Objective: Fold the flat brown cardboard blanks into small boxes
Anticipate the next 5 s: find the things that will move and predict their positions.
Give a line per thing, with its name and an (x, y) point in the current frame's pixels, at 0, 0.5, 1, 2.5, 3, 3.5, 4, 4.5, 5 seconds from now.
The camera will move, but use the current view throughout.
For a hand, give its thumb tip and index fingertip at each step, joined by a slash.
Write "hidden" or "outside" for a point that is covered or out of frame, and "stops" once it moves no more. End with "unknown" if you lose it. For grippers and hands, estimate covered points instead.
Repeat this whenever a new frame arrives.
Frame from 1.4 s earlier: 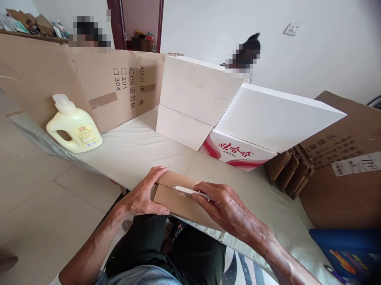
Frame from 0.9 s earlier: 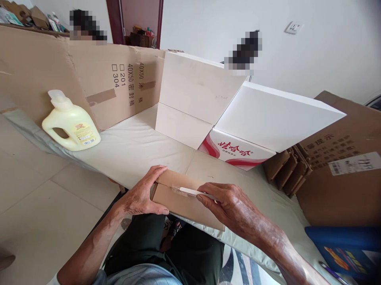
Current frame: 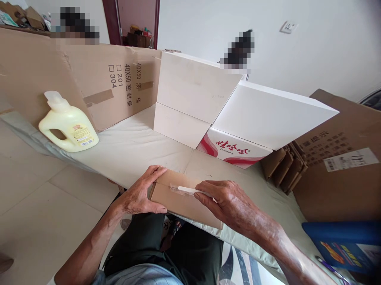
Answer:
white utility knife: (190, 191) (187, 189) (188, 189) (189, 186) (186, 187) (183, 187) (212, 197) (220, 203) (226, 208)
left hand: (165, 209)/(168, 169) (164, 208)/(167, 169) (164, 206)/(167, 168) (161, 203)/(164, 167) (160, 203)/(164, 170) (159, 204)/(164, 171) (158, 202)/(164, 171) (158, 198)/(163, 169) (153, 174)/(163, 167)
right hand: (196, 191)/(204, 203) (194, 189)/(206, 201) (198, 191)/(207, 200) (195, 188)/(204, 199) (194, 189)/(203, 200) (191, 188)/(199, 198) (222, 198)/(234, 210) unknown

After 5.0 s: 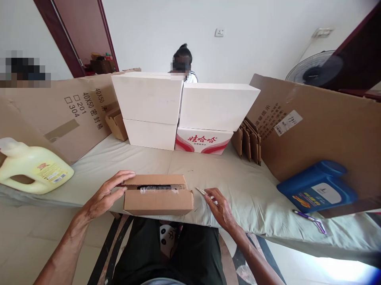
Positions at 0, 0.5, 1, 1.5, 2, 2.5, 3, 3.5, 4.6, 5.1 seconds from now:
small brown cardboard box: (158, 196) (159, 194) (161, 196) (165, 193) (166, 189) (162, 196) (166, 192) (168, 195) (171, 190) (161, 187)
white utility knife: (205, 195) (217, 202) stops
left hand: (125, 186)/(136, 176) (135, 171)/(132, 178) (136, 176)/(137, 180) (164, 186)/(166, 191) (92, 198)/(96, 195) (96, 237)/(88, 241) (145, 211)/(124, 169) (143, 213)/(126, 175) (140, 185)/(140, 171) (129, 174)/(117, 168)
right hand: (207, 194)/(204, 193) (184, 201)/(187, 192) (186, 199)/(188, 197) (185, 189)/(187, 195) (197, 183)/(201, 193) (194, 185)/(196, 193) (193, 202)/(189, 177) (177, 183)/(190, 180) (200, 207)/(186, 181) (189, 203)/(182, 197)

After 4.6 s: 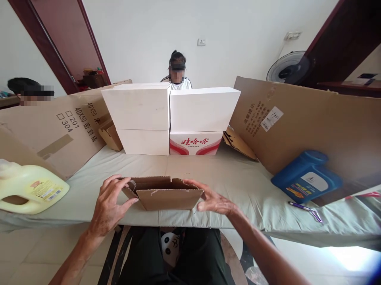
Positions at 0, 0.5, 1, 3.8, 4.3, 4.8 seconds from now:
small brown cardboard box: (165, 194) (156, 192) (193, 170) hidden hidden (306, 194)
left hand: (135, 192)/(133, 178) (124, 182)/(113, 178) (107, 212)/(106, 217) (68, 214)/(73, 227) (66, 226)/(65, 229) (168, 192)/(164, 187)
right hand: (193, 207)/(180, 184) (184, 205)/(178, 200) (214, 193)/(209, 182) unknown

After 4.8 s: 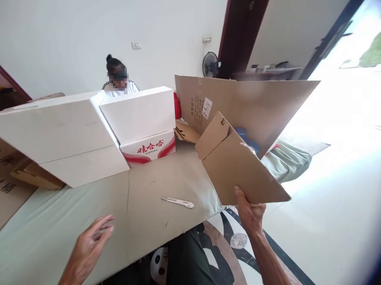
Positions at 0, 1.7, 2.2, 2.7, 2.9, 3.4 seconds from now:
left hand: (123, 219)/(123, 212) (189, 142)/(182, 136) (190, 143)/(183, 137) (177, 140)/(179, 137) (170, 140)/(172, 137) (168, 142)/(170, 140)
right hand: (233, 184)/(238, 182) (188, 146)/(184, 139) stops

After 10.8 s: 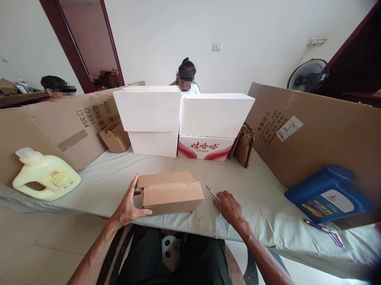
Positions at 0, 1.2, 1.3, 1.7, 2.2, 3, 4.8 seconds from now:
white utility knife: (215, 195) (179, 195) (178, 195) (177, 196) (173, 193) (168, 191) hidden
left hand: (150, 209)/(137, 174) (155, 218)/(141, 178) (155, 219)/(141, 178) (156, 219)/(141, 178) (155, 220)/(140, 178) (153, 218)/(139, 179) (147, 213)/(135, 180)
right hand: (217, 200)/(218, 202) (179, 197)/(182, 197) (178, 197)/(182, 197) (178, 198)/(179, 197) (173, 193)/(178, 198) (169, 190)/(179, 196) unknown

